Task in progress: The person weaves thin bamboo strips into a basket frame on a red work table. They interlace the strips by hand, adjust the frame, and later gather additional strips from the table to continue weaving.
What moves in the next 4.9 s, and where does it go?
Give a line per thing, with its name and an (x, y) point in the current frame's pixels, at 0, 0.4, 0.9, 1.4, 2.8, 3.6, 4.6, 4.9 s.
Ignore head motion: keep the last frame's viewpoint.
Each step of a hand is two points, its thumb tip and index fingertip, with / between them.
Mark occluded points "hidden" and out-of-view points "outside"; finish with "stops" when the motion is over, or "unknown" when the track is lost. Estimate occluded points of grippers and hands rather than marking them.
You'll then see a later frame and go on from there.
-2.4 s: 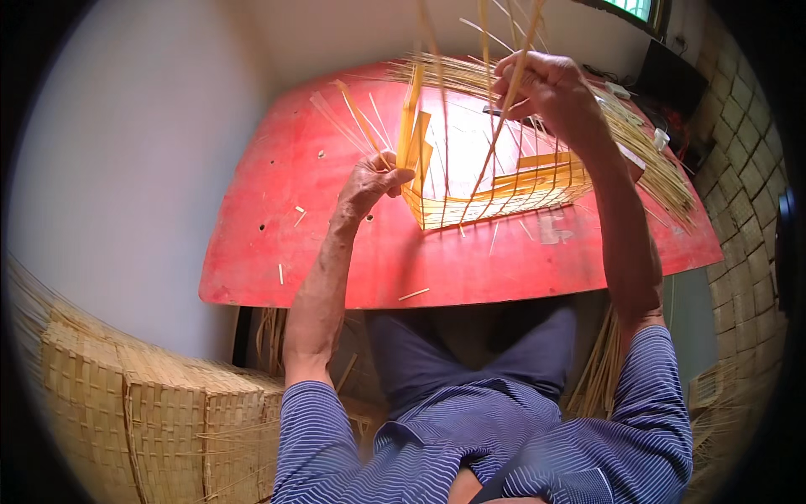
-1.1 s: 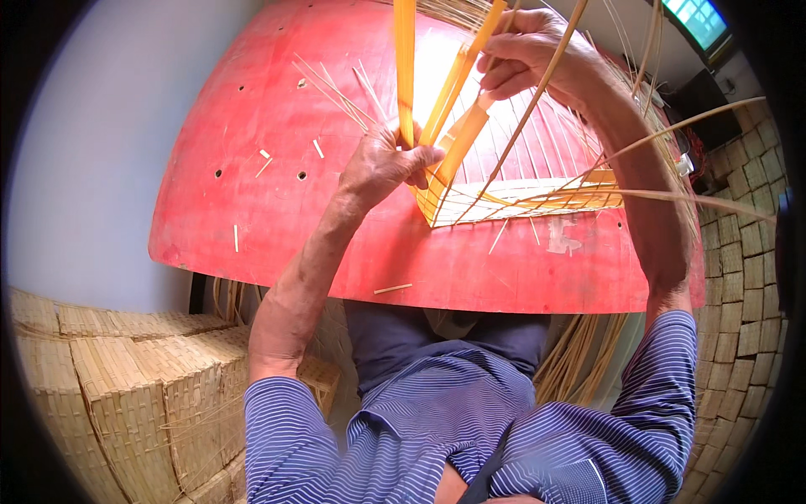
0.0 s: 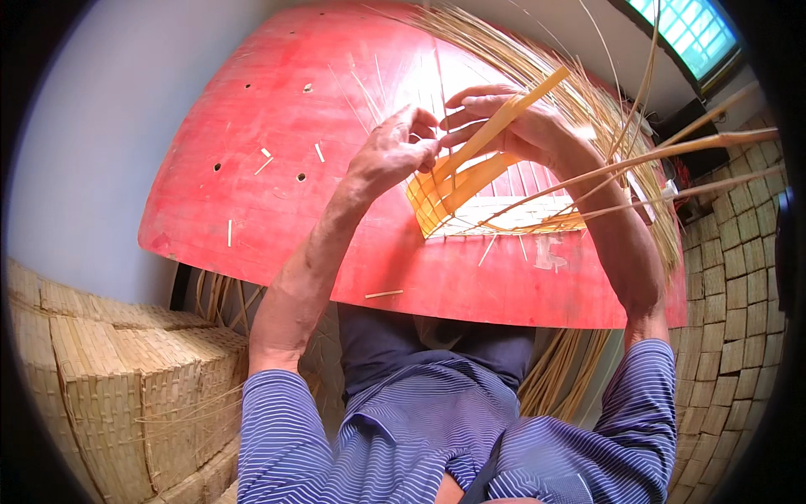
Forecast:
woven bamboo basket frame: (497, 208) (514, 210) (529, 212) (536, 209) (528, 205) (521, 194) (513, 198) (514, 198)
left hand: (439, 143)/(435, 131) (448, 228)/(452, 182) (453, 208)/(449, 173) (450, 209)/(458, 174) (459, 166)/(456, 163) (455, 166)/(460, 161) (456, 173)/(465, 160) (451, 170)/(461, 155)
right hand: (468, 100)/(446, 105) (470, 86)/(434, 105) (708, 237)/(692, 204) (519, 142)/(503, 174) (478, 191)/(483, 170) (498, 185)/(496, 184) (478, 174)/(489, 178) (475, 180)/(472, 172)

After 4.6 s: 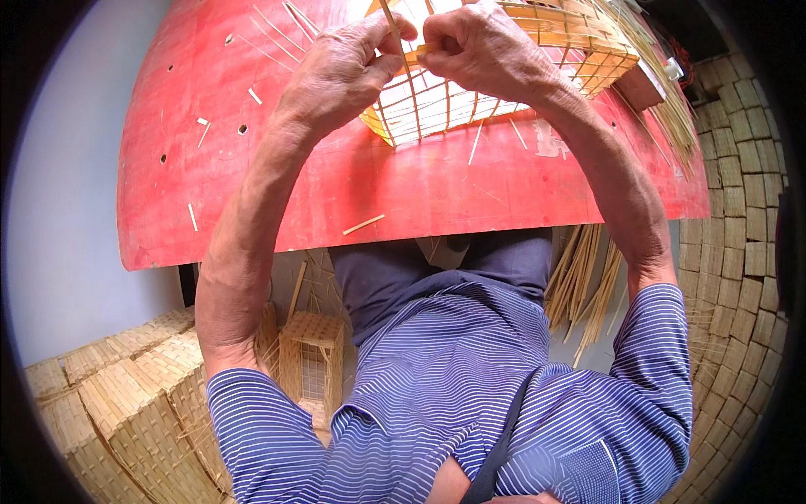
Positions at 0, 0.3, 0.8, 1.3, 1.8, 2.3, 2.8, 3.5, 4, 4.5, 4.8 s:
woven bamboo basket frame: (485, 73) (486, 73) (492, 75) (498, 74) (509, 59) (513, 60) (523, 66) (524, 71) (512, 68) (517, 73) (519, 71)
left hand: (399, 60)/(407, 42) (391, 59)/(401, 38) (392, 58)/(402, 31) (404, 35)/(396, 35) (390, 42)/(397, 23) (412, 40)/(409, 14) (398, 42)/(385, 28) (432, 35)/(430, 33) (434, 19)/(431, 25) (443, 28)/(446, 26) (445, 30)/(447, 30)
right hand: (428, 54)/(446, 56) (426, 61)/(421, 54) (415, 48)/(417, 49) (411, 64)/(425, 58) (412, 79)/(436, 73) (416, 76)/(439, 74) (416, 67)/(438, 67) (459, 11)/(447, 23) (469, 10)/(460, 24) (516, 7)/(509, 4) (513, 3)/outside

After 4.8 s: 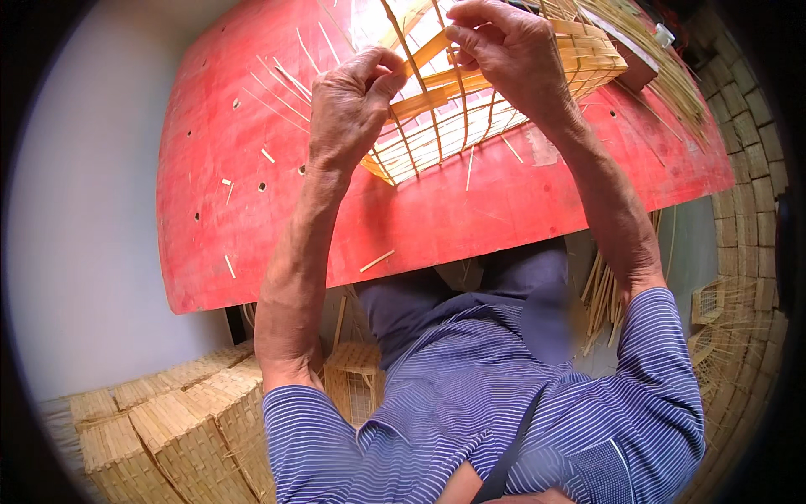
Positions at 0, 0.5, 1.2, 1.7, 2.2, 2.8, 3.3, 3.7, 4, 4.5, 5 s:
woven bamboo basket frame: (479, 94) (481, 93) (495, 88) (502, 96) (483, 77) (463, 92) (469, 89) (474, 88) (493, 93) (487, 89) (493, 95)
left hand: (402, 75)/(404, 73) (405, 78)/(396, 63) (455, 102)/(460, 55) (459, 102)/(473, 75) (408, 87)/(403, 63) (364, 49)/(367, 30) (400, 46)/(404, 41) (377, 29)/(386, 38) (353, 63)/(365, 60) (399, 39)/(401, 46) (426, 52)/(424, 49)
right hand: (452, 29)/(452, 22) (458, 48)/(457, 42) (489, 36)/(477, 18) (485, 64)/(492, 61) (481, 32)/(481, 17) (438, 35)/(437, 45) (434, 40)/(431, 45) (438, 39)/(438, 46) (422, 38)/(416, 44) (437, 34)/(434, 46) outside

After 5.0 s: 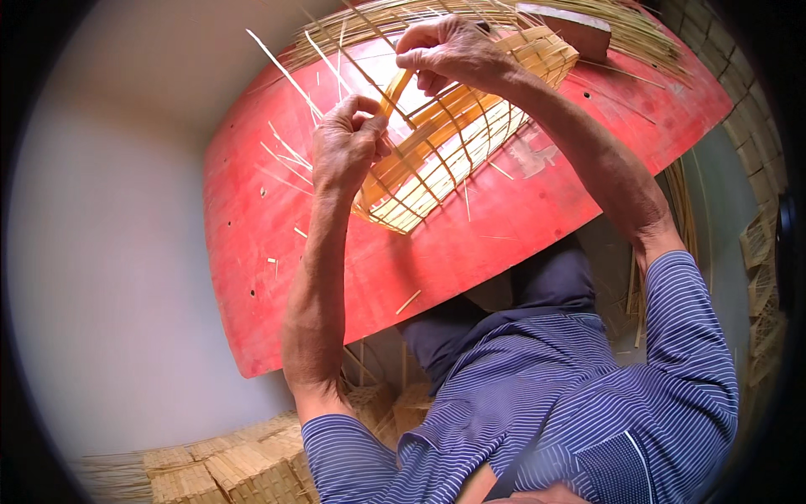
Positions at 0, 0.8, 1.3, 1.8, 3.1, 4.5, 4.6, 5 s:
woven bamboo basket frame: (453, 132) (457, 132) (447, 141) (445, 140) (438, 148) (447, 194) (448, 192) (453, 171)
left hand: (386, 117)/(385, 115) (418, 141)/(389, 108) (331, 167)/(330, 149) (363, 181)/(367, 159) (369, 177)/(379, 195) (338, 253)/(322, 241) (341, 251)/(323, 231) (424, 185)/(411, 154)
right hand: (398, 60)/(398, 58) (425, 105)/(438, 96) (437, 97)/(450, 91) (441, 101)/(450, 92) (441, 112)/(455, 104) (441, 166)/(459, 157) (436, 166)/(453, 160) (461, 135)/(457, 137)

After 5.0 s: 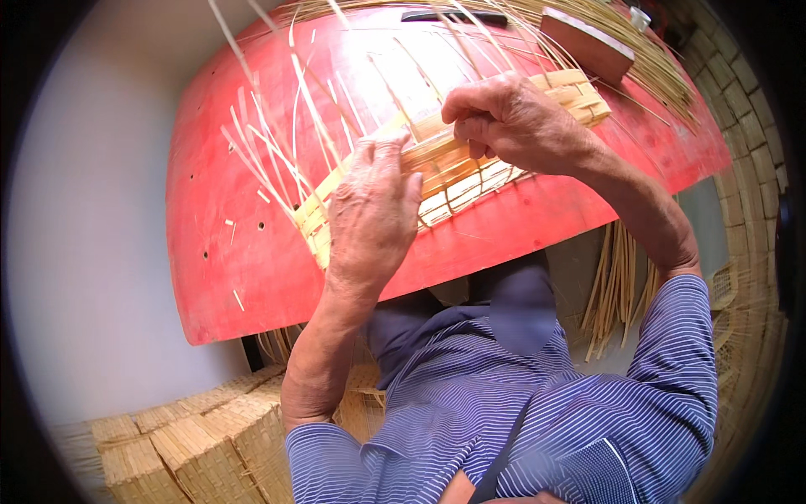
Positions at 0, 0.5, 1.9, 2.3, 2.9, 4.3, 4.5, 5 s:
woven bamboo basket frame: (447, 164) (459, 153) (432, 172) (436, 177) (443, 192) (440, 159) (440, 162) (438, 155)
left hand: (412, 173)/(405, 137) (423, 170)/(417, 138) (319, 170)/(332, 156) (339, 168)/(353, 162) (355, 158)/(356, 169) (350, 233)/(319, 163) (348, 198)/(329, 133) (378, 134)/(363, 140)
right hand: (464, 127)/(459, 128) (487, 101)/(482, 99) (276, 119)/(320, 114) (269, 135)/(278, 132) (332, 124)/(319, 124) (423, 97)/(447, 94) (419, 111)/(424, 106) (376, 51)/(378, 69)

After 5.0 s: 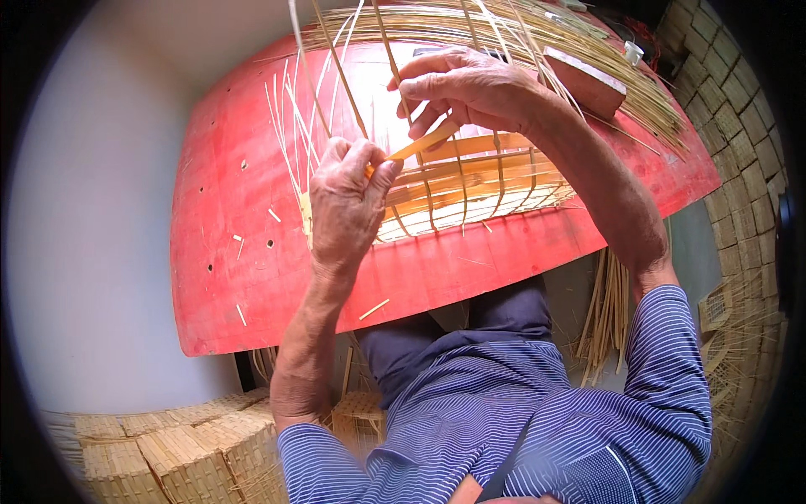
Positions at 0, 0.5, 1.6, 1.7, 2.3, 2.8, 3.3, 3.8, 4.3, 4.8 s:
woven bamboo basket frame: (447, 183) (446, 186) (455, 197) (454, 197) (432, 187) (425, 199) (426, 225) (438, 209) stops
left hand: (397, 160)/(381, 165) (397, 141)/(389, 146) (446, 224)/(424, 160) (445, 223)/(424, 161) (287, 203)/(281, 188) (327, 227)/(329, 216) (344, 257)/(335, 263) (325, 232)/(327, 242) (336, 249)/(334, 239) (337, 246)/(328, 242)
right hand: (402, 85)/(399, 101) (430, 94)/(423, 101) (481, 149)/(491, 148) (481, 151)/(491, 149) (534, 122)/(531, 88) (532, 165)/(532, 128) (502, 177)/(532, 159) (499, 172)/(534, 160) (506, 179)/(532, 161) (498, 176)/(530, 167)

